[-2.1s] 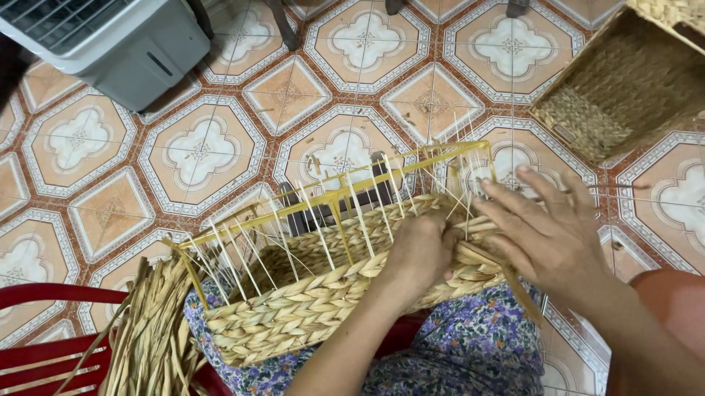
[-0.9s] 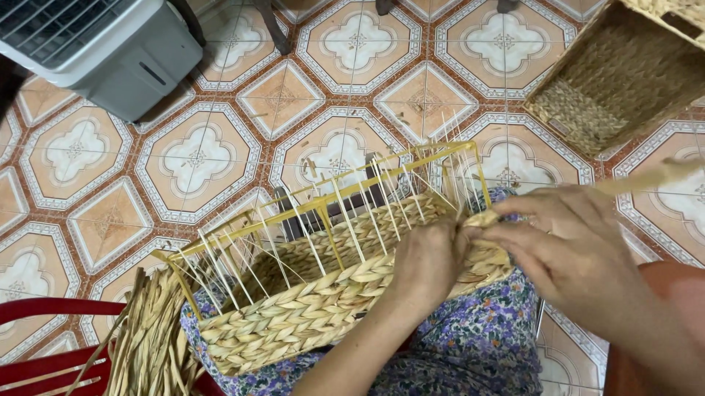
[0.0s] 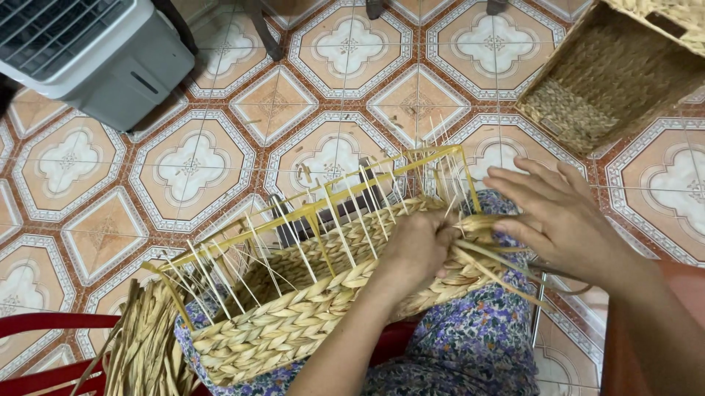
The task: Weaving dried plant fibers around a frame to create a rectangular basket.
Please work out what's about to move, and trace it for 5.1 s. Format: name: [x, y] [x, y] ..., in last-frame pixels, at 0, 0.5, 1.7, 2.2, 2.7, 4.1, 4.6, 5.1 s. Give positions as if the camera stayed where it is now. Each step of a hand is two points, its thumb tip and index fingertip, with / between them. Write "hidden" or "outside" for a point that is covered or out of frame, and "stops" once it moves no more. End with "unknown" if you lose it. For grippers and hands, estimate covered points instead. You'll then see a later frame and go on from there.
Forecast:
partly woven basket on yellow wire frame: [325, 273] [325, 273] [327, 270] [329, 271] [333, 268] [299, 249] [334, 160] [353, 280]
left hand: [457, 231]/[459, 231] [444, 219]/[447, 210] [475, 218]/[463, 221] [474, 217]/[465, 229] [446, 204]/[449, 196] [422, 136]/[411, 120] [145, 185]/[134, 172] [228, 385]/[221, 355]
right hand: [501, 224]/[490, 188] [515, 225]/[513, 218] [468, 199]/[474, 191] [487, 202]/[478, 187] [534, 184]/[528, 189] [491, 200]/[491, 186] [509, 130]/[450, 99] [479, 256]/[458, 240]

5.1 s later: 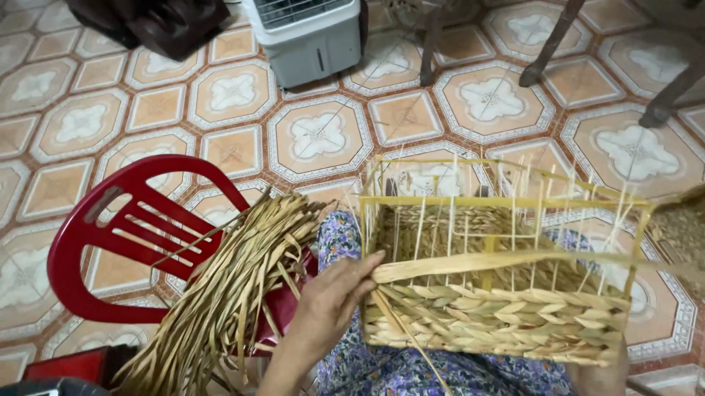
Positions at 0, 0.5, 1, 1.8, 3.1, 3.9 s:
left hand: [372, 288]/[382, 263] [382, 284]/[381, 272] [383, 282]/[386, 278] [385, 268]/[397, 267] [383, 276]/[391, 272] [385, 285]/[398, 275]
right hand: [611, 314]/[589, 292] [549, 354]/[540, 341] [455, 251]/[447, 249] [474, 310]/[470, 294] [441, 334]/[426, 297] [447, 317]/[442, 282]

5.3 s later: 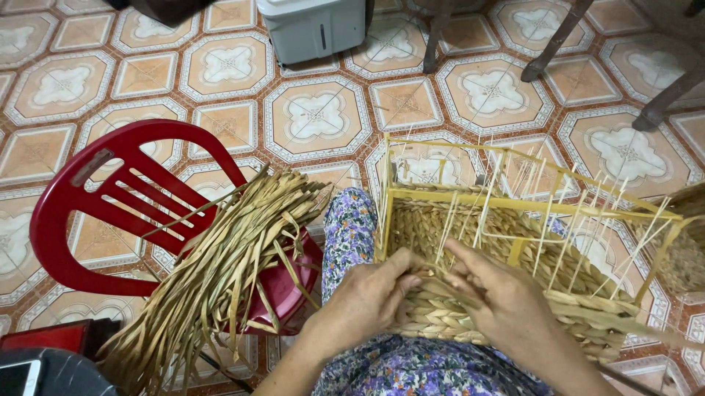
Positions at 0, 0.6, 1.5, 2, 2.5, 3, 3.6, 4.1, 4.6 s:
partly woven basket on yellow wire frame: [512, 247] [510, 249] [501, 248] [490, 256] [488, 252] [486, 253] [534, 252] [534, 252] [529, 242]
long dried fiber strand: hidden hidden hidden hidden hidden [220, 244] [426, 248] [552, 348] [522, 334]
left hand: [413, 275]/[415, 276] [423, 286]/[429, 279] [421, 266]/[414, 279] [284, 227]/[290, 222] [229, 235]/[225, 234] [229, 236]/[235, 234] [385, 354]/[383, 349] [411, 359]/[416, 346] [436, 272]/[433, 254]
right hand: [453, 286]/[444, 242] [450, 302]/[450, 283] [485, 323]/[472, 301] [541, 322]/[534, 296] [541, 348]/[522, 321] [507, 342]/[499, 327] [429, 258]/[400, 236] outside/[648, 260] unknown

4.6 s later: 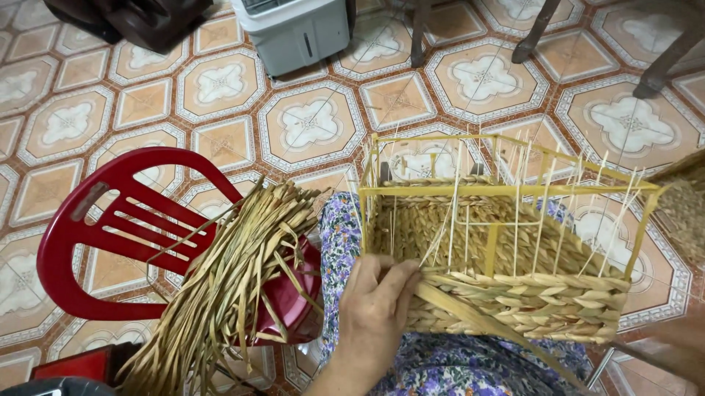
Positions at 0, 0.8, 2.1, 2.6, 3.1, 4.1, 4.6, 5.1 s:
long dried fiber strand: [507, 333] [528, 318] [538, 259] [506, 290] [544, 291] [645, 306] hidden hidden
left hand: [416, 278]/[410, 260] [410, 290]/[405, 285] [420, 281]/[417, 284] [427, 277]/[428, 284] [410, 278]/[409, 267] [446, 292]/[444, 293] [434, 292]/[429, 282] [438, 283]/[435, 282]

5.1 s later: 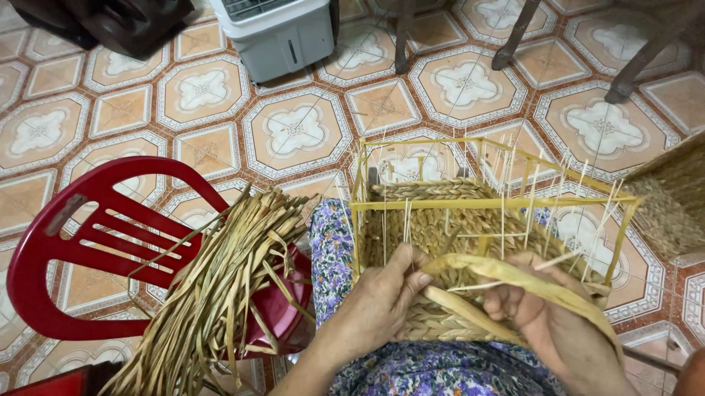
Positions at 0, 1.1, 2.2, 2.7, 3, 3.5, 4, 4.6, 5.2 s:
left hand: [428, 276]/[425, 275] [434, 283]/[430, 285] [414, 282]/[422, 277] [432, 264]/[431, 260] [455, 286]/[439, 289] [441, 274]/[436, 280] [456, 289]/[467, 284] [452, 282]/[448, 265] [467, 287]/[456, 282]
right hand: [523, 275]/[503, 285] [482, 332]/[479, 305] [520, 305]/[537, 288] [476, 350]/[470, 327] [495, 333]/[481, 305] [476, 311]/[467, 299] [503, 312]/[513, 296] [471, 326]/[484, 303] [499, 344]/[514, 312]

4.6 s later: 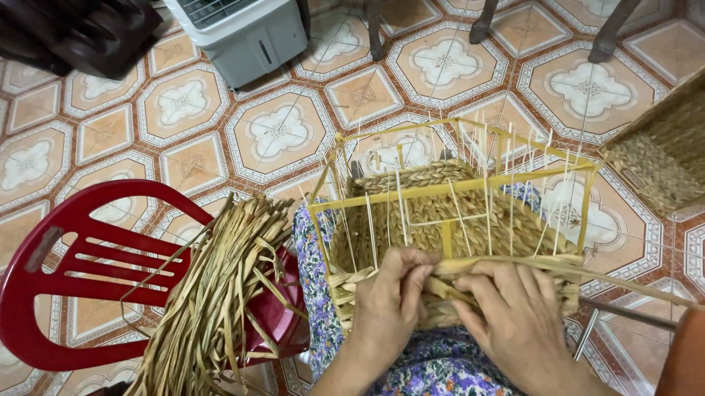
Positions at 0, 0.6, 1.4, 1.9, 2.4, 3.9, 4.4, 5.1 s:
left hand: [428, 268]/[424, 251] [447, 271]/[435, 266] [441, 264]/[430, 270] [435, 257]/[438, 258] [404, 295]/[402, 280] [421, 334]/[404, 267] [464, 308]/[479, 267] [460, 273]/[458, 273]
right hand: [457, 308]/[467, 284] [485, 323]/[497, 289] [471, 269]/[459, 238] [468, 247]/[455, 230] [480, 248]/[473, 240] [667, 264]/[647, 269] [557, 353]/[541, 337] [490, 281]/[476, 281]

